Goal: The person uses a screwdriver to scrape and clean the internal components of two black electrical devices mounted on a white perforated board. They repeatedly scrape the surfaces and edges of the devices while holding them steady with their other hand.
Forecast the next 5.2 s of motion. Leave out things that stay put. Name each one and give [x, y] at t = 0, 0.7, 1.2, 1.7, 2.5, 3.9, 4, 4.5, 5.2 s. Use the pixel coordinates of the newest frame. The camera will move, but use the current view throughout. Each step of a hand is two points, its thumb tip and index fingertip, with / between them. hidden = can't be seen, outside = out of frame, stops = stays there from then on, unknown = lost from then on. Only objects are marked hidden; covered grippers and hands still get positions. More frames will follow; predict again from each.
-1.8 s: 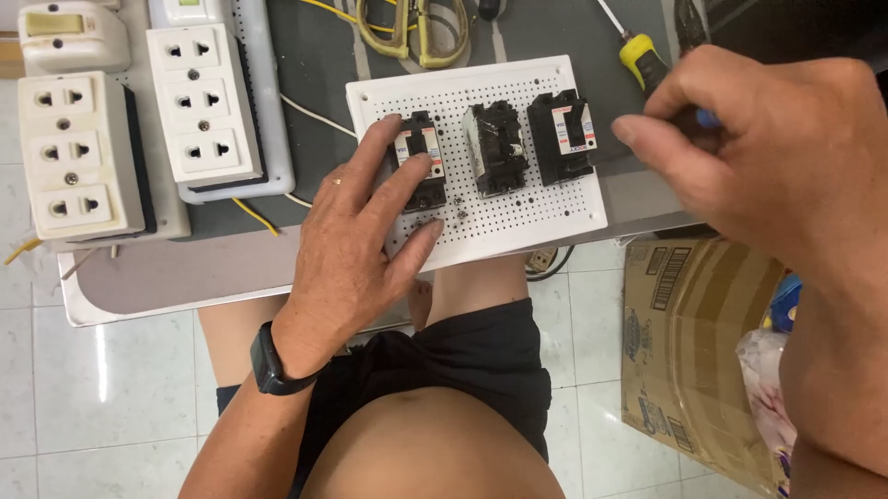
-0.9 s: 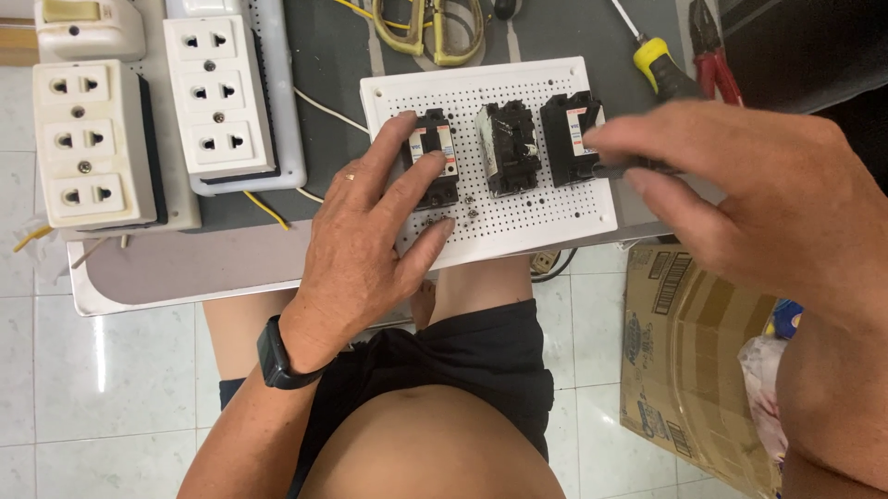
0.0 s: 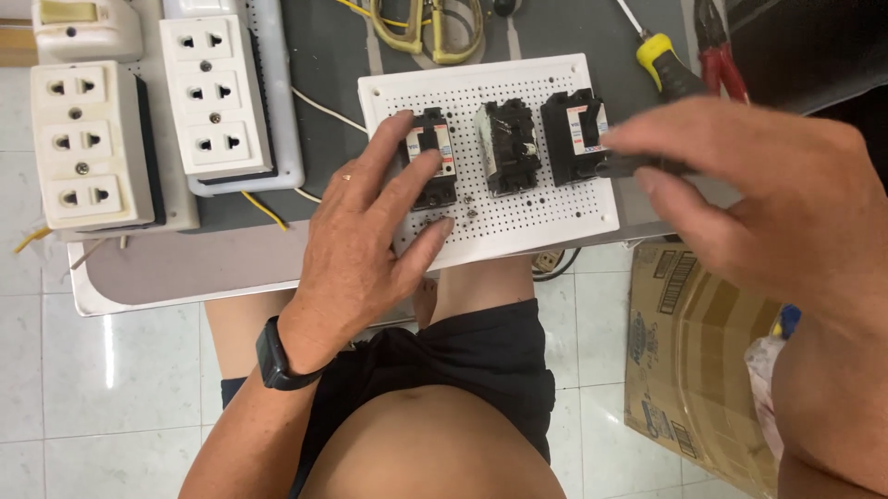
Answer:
black screwdriver with blue cap: [649, 164] [678, 152] [667, 141] [668, 145] [687, 150] [666, 158] [679, 157] [651, 154] [657, 162]
left hand: [446, 215]/[438, 151] [439, 217]/[424, 155] [439, 216]/[426, 154] [441, 215]/[428, 156] [438, 216]/[425, 156] [439, 214]/[425, 157] [437, 215]/[426, 157] [435, 216]/[422, 158] [439, 217]/[427, 152]
right hand: [648, 164]/[610, 141] [638, 149]/[634, 109] [639, 156]/[625, 76] [634, 160]/[612, 121] [637, 139]/[673, 147] [657, 165]/[645, 132] [639, 153]/[659, 152] [644, 158]/[608, 109] [645, 179]/[611, 135]

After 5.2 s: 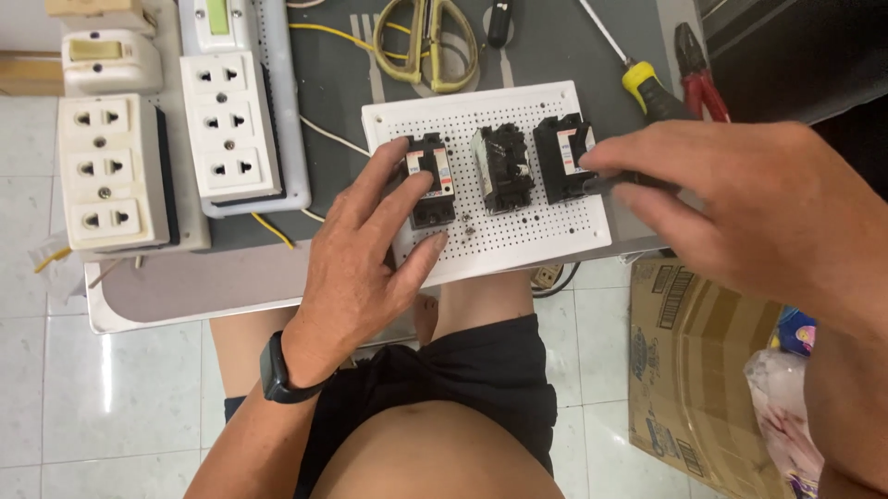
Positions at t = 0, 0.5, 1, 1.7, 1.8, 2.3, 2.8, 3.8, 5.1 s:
black screwdriver with blue cap: [641, 180] [646, 167] [655, 161] [651, 176] [654, 187] [651, 167] [658, 174] [657, 155] [643, 202]
left hand: [439, 233]/[427, 174] [440, 235]/[427, 174] [436, 236]/[425, 178] [438, 236]/[424, 174] [439, 235]/[426, 176] [439, 235]/[426, 178] [438, 236]/[424, 182] [438, 233]/[425, 175] [412, 228]/[413, 180]
right hand: [631, 196]/[598, 156] [622, 185]/[584, 136] [614, 170]/[615, 136] [620, 196]/[632, 157] [644, 203]/[642, 189] [619, 179]/[634, 159] [633, 184]/[617, 138] [629, 166]/[608, 119] [686, 153]/[701, 104]

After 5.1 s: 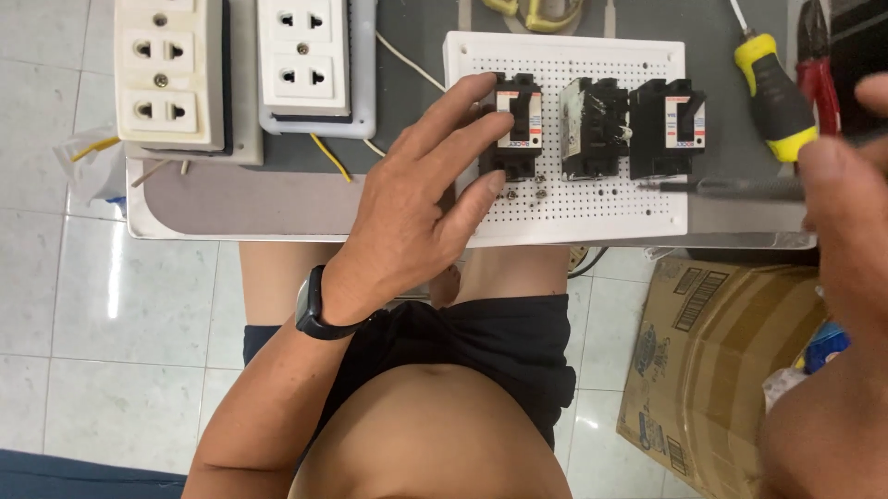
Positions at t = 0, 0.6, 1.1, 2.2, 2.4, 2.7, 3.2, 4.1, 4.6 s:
black screwdriver with blue cap: [749, 189] [651, 168] [630, 148] [609, 162] [598, 158] [601, 160] [626, 156] [608, 167] [708, 153]
left hand: [496, 173]/[506, 119] [492, 169]/[502, 120] [495, 170]/[504, 122] [494, 171]/[503, 123] [494, 173]/[500, 122] [494, 174]/[501, 122] [501, 199]/[525, 102] [501, 188]/[513, 113] [505, 184]/[517, 115]
right hand: [827, 138]/[860, 82] [642, 119]/[673, 89] [617, 110]/[615, 99] [613, 155]/[546, 113] [594, 117]/[569, 107] [613, 126]/[560, 105] [587, 130]/[614, 109] [576, 162]/[565, 125] [660, 139]/[686, 51]

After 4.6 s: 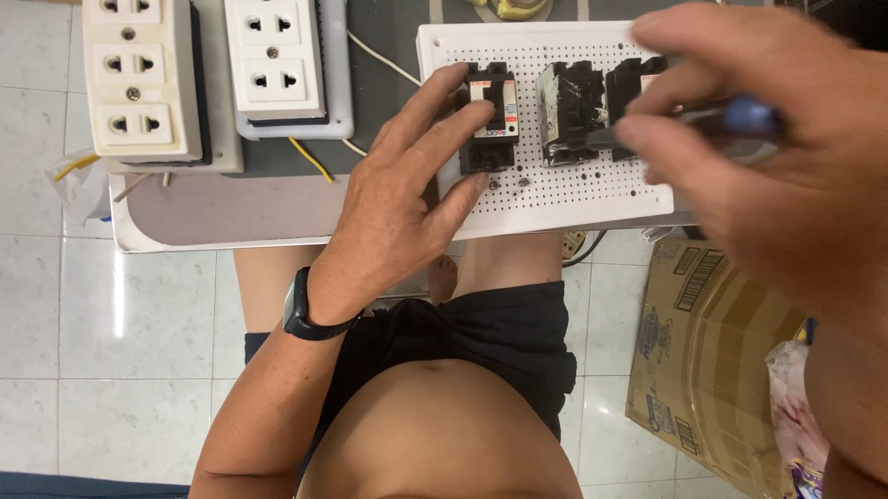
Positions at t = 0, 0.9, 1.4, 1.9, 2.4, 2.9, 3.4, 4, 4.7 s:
black screwdriver with blue cap: [669, 129] [703, 128] [698, 135] [698, 131] [670, 112] [659, 134] [642, 135] [641, 121] [639, 125]
right hand: [622, 119]/[637, 30] [672, 109]/[684, 44] [683, 110]/[673, 47] [672, 102]/[673, 45] [663, 105]/[634, 28] [640, 154]/[589, 122] [609, 128]/[570, 94] [617, 122]/[579, 32] [630, 137]/[582, 72]

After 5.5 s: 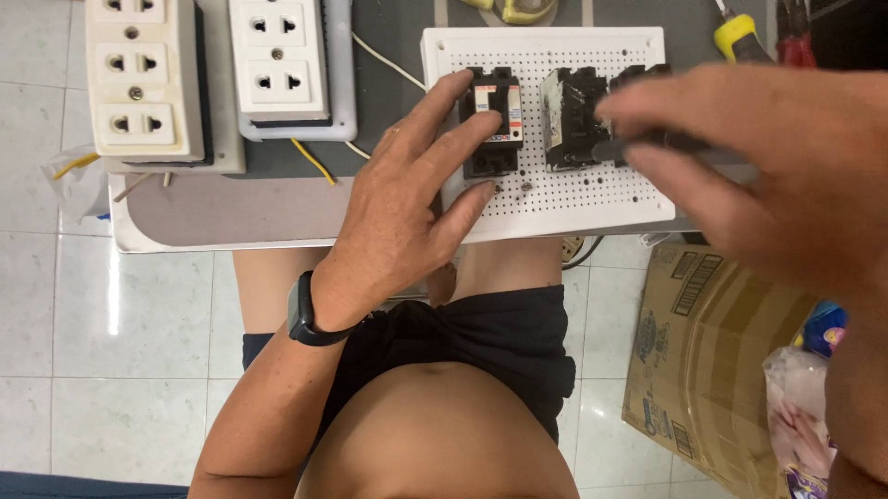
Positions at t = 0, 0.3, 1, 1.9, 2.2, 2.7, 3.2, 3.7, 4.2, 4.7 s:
right hand: [625, 167]/[603, 103] [623, 150]/[594, 80] [623, 165]/[637, 124] [662, 163]/[632, 46] [630, 134]/[640, 99] [654, 168]/[626, 50] [611, 113]/[645, 83] [635, 140]/[596, 61] [630, 92]/[629, 48] [638, 152]/[653, 103]

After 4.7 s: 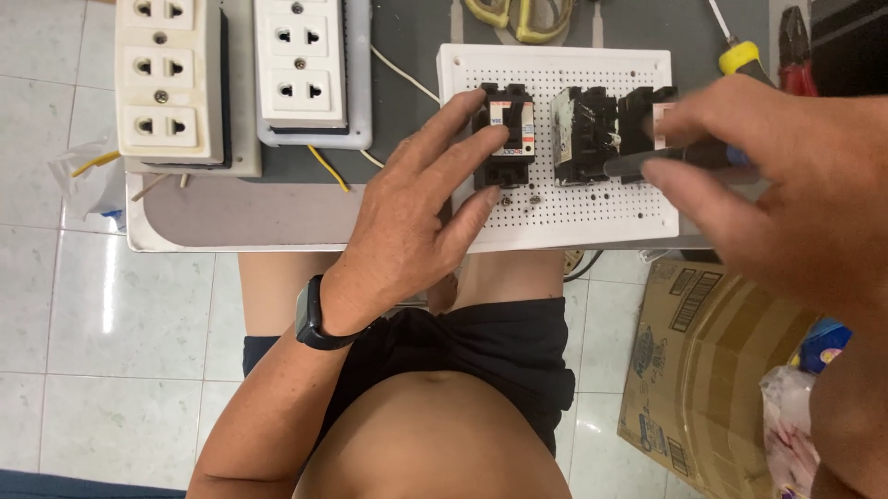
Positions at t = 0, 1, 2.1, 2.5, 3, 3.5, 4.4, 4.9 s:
right hand: [647, 170]/[663, 124] [665, 138]/[649, 114] [624, 173]/[672, 156] [620, 160]/[690, 156] [630, 196]/[617, 122] [622, 165]/[670, 144] [645, 149]/[630, 88] [653, 149]/[653, 91]

